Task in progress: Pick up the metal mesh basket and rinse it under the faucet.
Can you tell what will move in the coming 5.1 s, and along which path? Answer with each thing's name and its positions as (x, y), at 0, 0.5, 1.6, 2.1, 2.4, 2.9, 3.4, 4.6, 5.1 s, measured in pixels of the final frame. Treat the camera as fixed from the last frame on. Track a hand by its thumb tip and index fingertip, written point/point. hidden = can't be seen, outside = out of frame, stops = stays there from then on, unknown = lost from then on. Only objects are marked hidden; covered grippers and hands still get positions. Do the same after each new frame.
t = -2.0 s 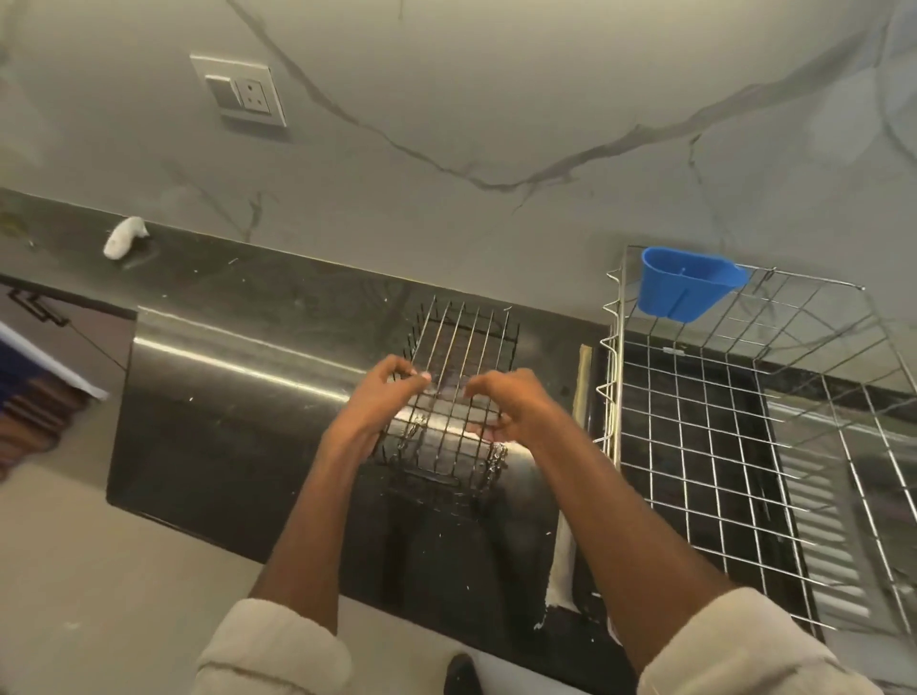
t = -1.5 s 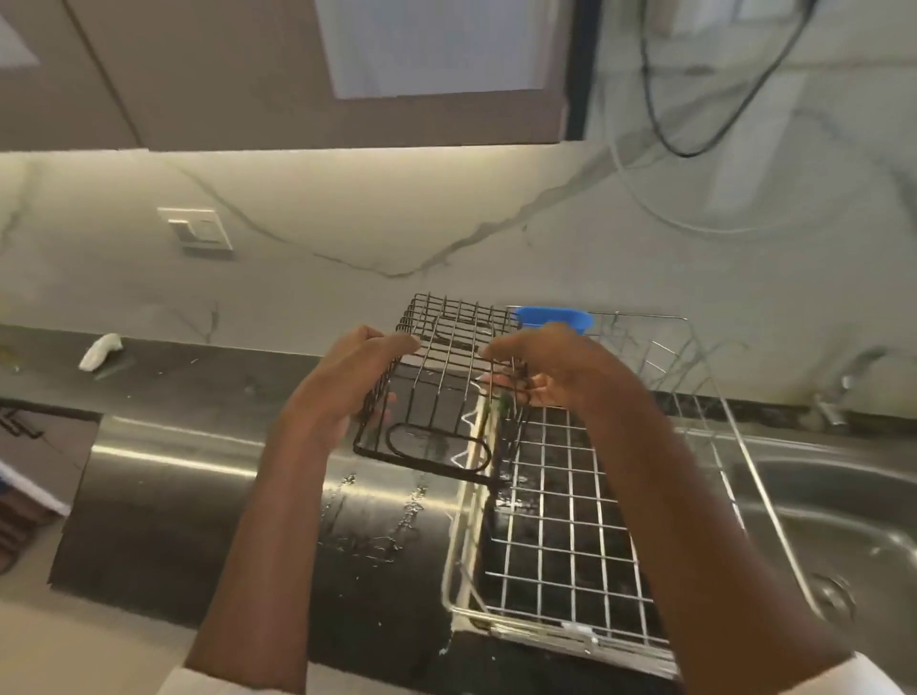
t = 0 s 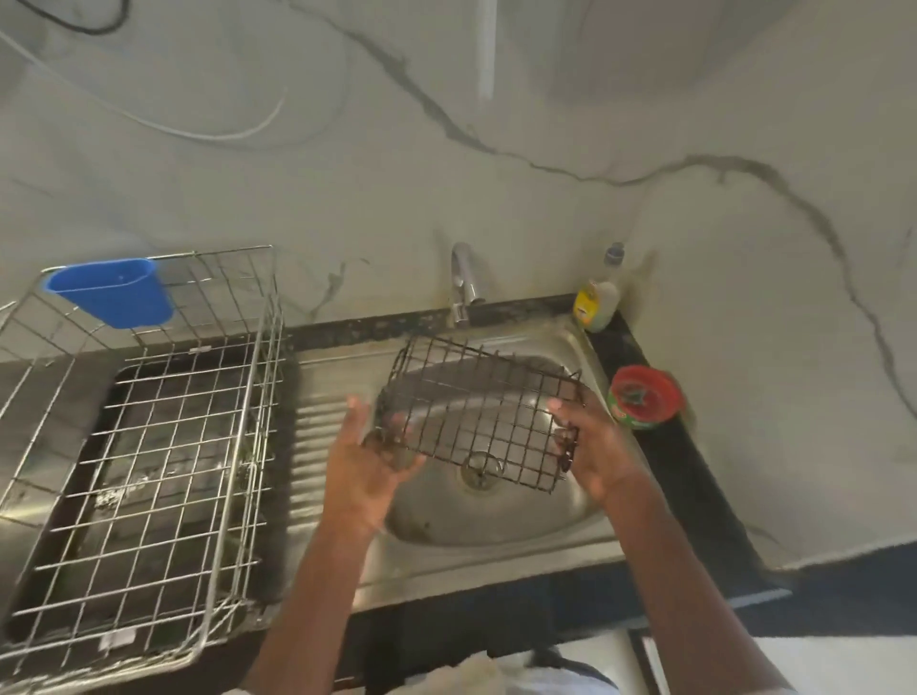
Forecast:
black wire mesh basket: (480, 411) (469, 413) (492, 390) (460, 370) (426, 375) (447, 380) (438, 380) (454, 376) (494, 375)
left hand: (376, 401)/(399, 410) (427, 407)/(429, 402) (434, 339)/(439, 345) (397, 357)/(431, 370) (382, 345)/(412, 367) (423, 345)/(424, 361) (421, 357)/(406, 380) (413, 338)/(407, 357) (464, 319)/(461, 332)
right hand: (548, 405)/(554, 387) (538, 379)/(546, 369) (506, 355)/(513, 361) (462, 325)/(473, 334) (435, 328)/(461, 316) (470, 348)/(479, 311) (469, 345)/(473, 312) (492, 323)/(476, 308) (524, 312)/(513, 319)

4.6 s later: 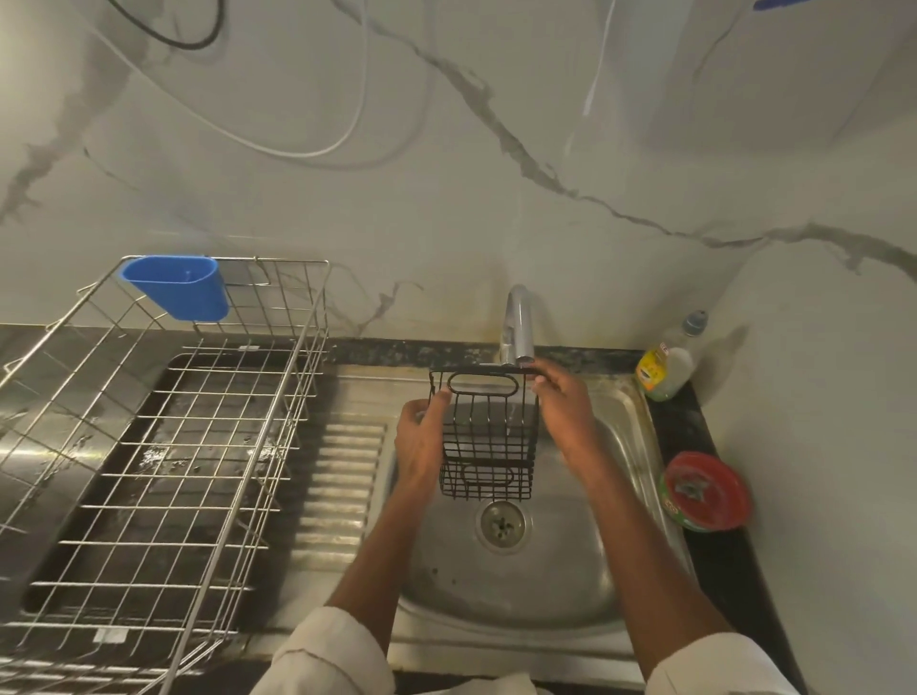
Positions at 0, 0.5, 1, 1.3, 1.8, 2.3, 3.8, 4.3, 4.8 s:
black wire mesh basket: (486, 433) (530, 441) (537, 445) (537, 455) (519, 448) (544, 446) (514, 435) (545, 443) (469, 436)
left hand: (446, 388)/(440, 400) (507, 373)/(503, 382) (502, 382)/(509, 391) (500, 386)/(504, 390) (475, 400)/(484, 400) (490, 409)/(507, 417) (496, 437)/(495, 410) (530, 465)/(507, 403) (432, 446)/(425, 393)
right hand: (538, 381)/(522, 362) (575, 378)/(562, 382) (573, 393)/(565, 385) (564, 402)/(557, 397) (557, 404)/(550, 396) (574, 407)/(569, 403) (547, 408)/(536, 404) (584, 395)/(582, 398) (513, 386)/(516, 379)

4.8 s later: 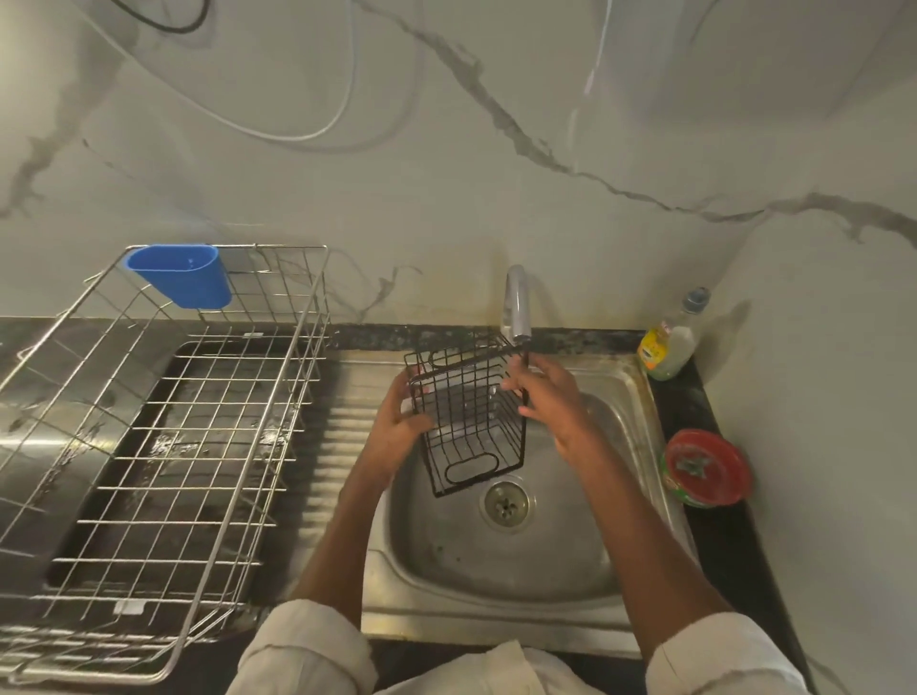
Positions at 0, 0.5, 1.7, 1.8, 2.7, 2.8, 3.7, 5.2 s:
black wire mesh basket: (468, 416) (522, 407) (525, 407) (517, 410) (485, 398) (485, 393) (461, 453) (549, 452)
left hand: (432, 426)/(425, 374) (481, 395)/(496, 378) (469, 402)/(472, 383) (461, 410)/(462, 386) (431, 432)/(429, 416) (428, 432)/(430, 416) (387, 460)/(399, 462) (487, 311)/(506, 331)
right hand: (511, 365)/(515, 359) (563, 398)/(578, 353) (535, 432)/(560, 371) (536, 433)/(548, 367) (552, 403)/(552, 380) (553, 389)/(554, 392) (481, 398)/(492, 366) (553, 444)/(619, 392)

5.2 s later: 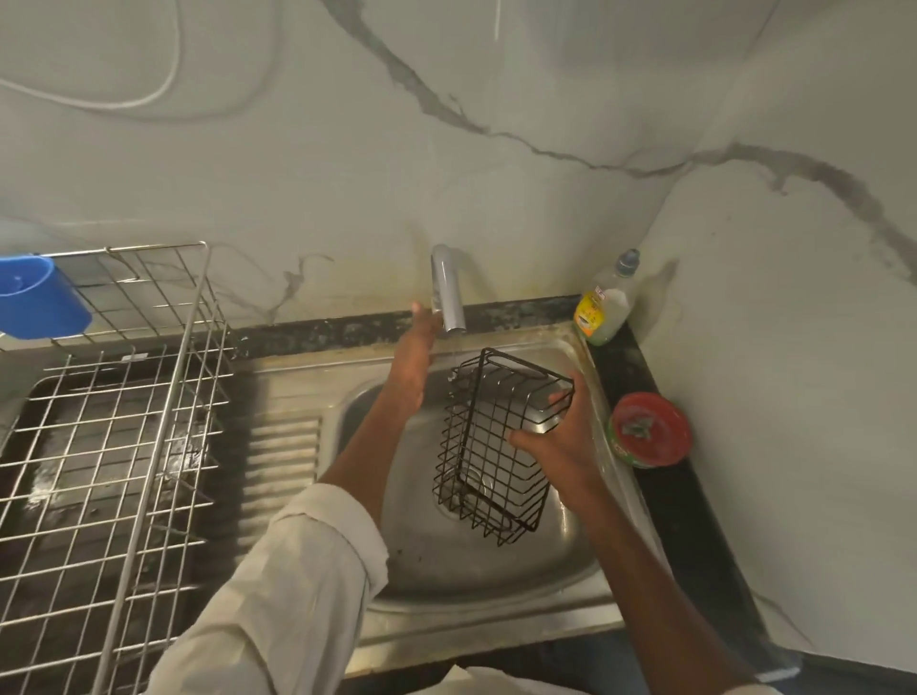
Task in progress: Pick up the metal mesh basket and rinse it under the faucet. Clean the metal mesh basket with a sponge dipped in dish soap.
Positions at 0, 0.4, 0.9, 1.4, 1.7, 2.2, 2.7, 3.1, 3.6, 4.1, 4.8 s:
black wire mesh basket: (500, 444) (503, 445) (496, 449) (497, 464) (486, 467) (528, 462) (527, 463) (513, 469) (493, 456) (476, 475) (447, 486)
small green sponge: (638, 427) (638, 427) (638, 427) (638, 427) (638, 427) hidden hidden hidden (647, 396) (497, 420) (432, 432)
left hand: (414, 300)/(438, 317) (383, 433)/(418, 472) (434, 462)/(425, 451) (401, 458)/(423, 461) (406, 425)/(436, 436) (477, 417)/(500, 424) (480, 412)/(502, 427) (469, 408)/(504, 419) (456, 410)/(496, 426) (394, 412)/(470, 415) (365, 420)/(456, 417)
right hand: (502, 436)/(564, 370) (536, 434)/(571, 415) (556, 469)/(573, 459) (570, 465)/(559, 461) (600, 474)/(589, 478) (626, 427)/(641, 414) (626, 421)/(635, 410) (623, 422)/(642, 407) (639, 418)/(636, 392) (478, 426)/(479, 403) (442, 436)/(428, 424)

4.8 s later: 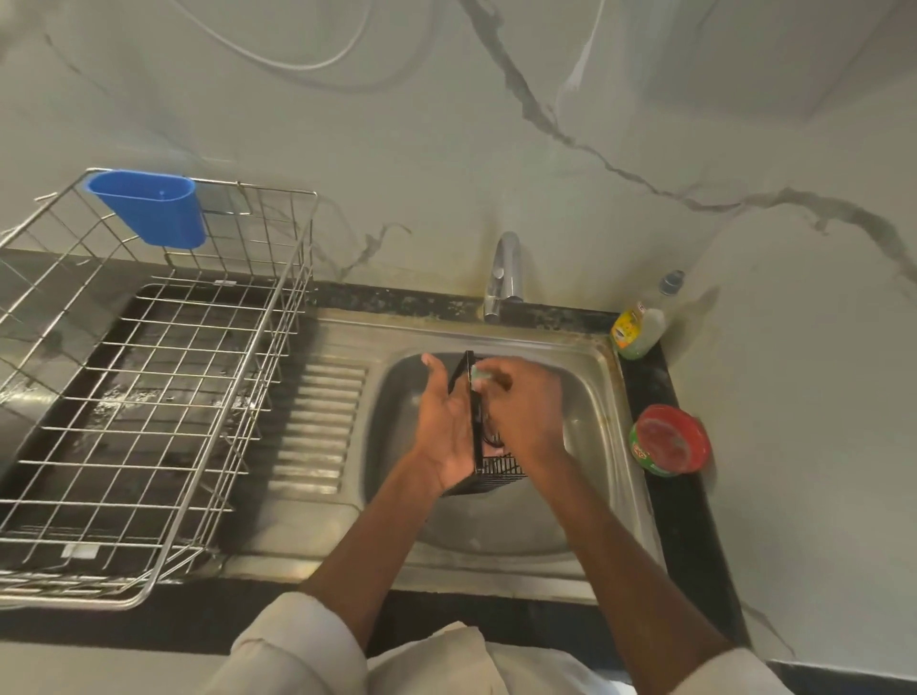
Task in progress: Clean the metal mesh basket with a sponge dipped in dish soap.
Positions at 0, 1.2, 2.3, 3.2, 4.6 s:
black wire mesh basket: (480, 430) (484, 438) (480, 427) (480, 415) (490, 401)
small green sponge: (480, 375) (457, 368) (462, 367) (468, 349) (506, 355)
left hand: (424, 355)/(499, 375) (421, 346)/(495, 370) (423, 348)/(499, 367) (478, 359)/(519, 368) (456, 342)/(519, 354)
right hand: (486, 383)/(476, 370) (473, 357)/(460, 353) (476, 369)/(462, 357) (489, 357)/(475, 343) (522, 360)/(507, 345)

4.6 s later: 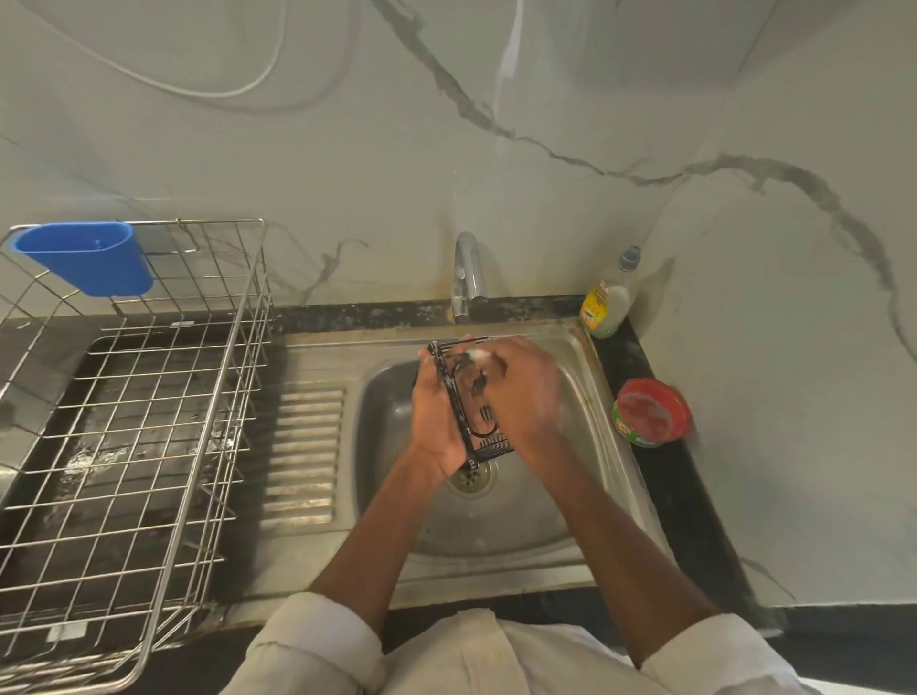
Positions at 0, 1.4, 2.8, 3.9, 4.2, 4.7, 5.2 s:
black wire mesh basket: (470, 404) (451, 403) (431, 396) (464, 416) (458, 433) (452, 429) (463, 416)
small green sponge: (479, 357) (456, 377) (437, 406) (479, 382) (485, 426) (451, 378) (438, 381)
left hand: (428, 350)/(491, 353) (407, 353)/(472, 353) (386, 359)/(452, 354) (419, 374)/(477, 377) (404, 390)/(476, 385) (403, 378)/(479, 385) (420, 349)/(474, 366)
right hand: (495, 359)/(478, 346) (471, 377)/(456, 368) (447, 407)/(434, 405) (478, 376)/(472, 365) (488, 428)/(476, 415) (457, 381)/(442, 375) (440, 377)/(431, 367)

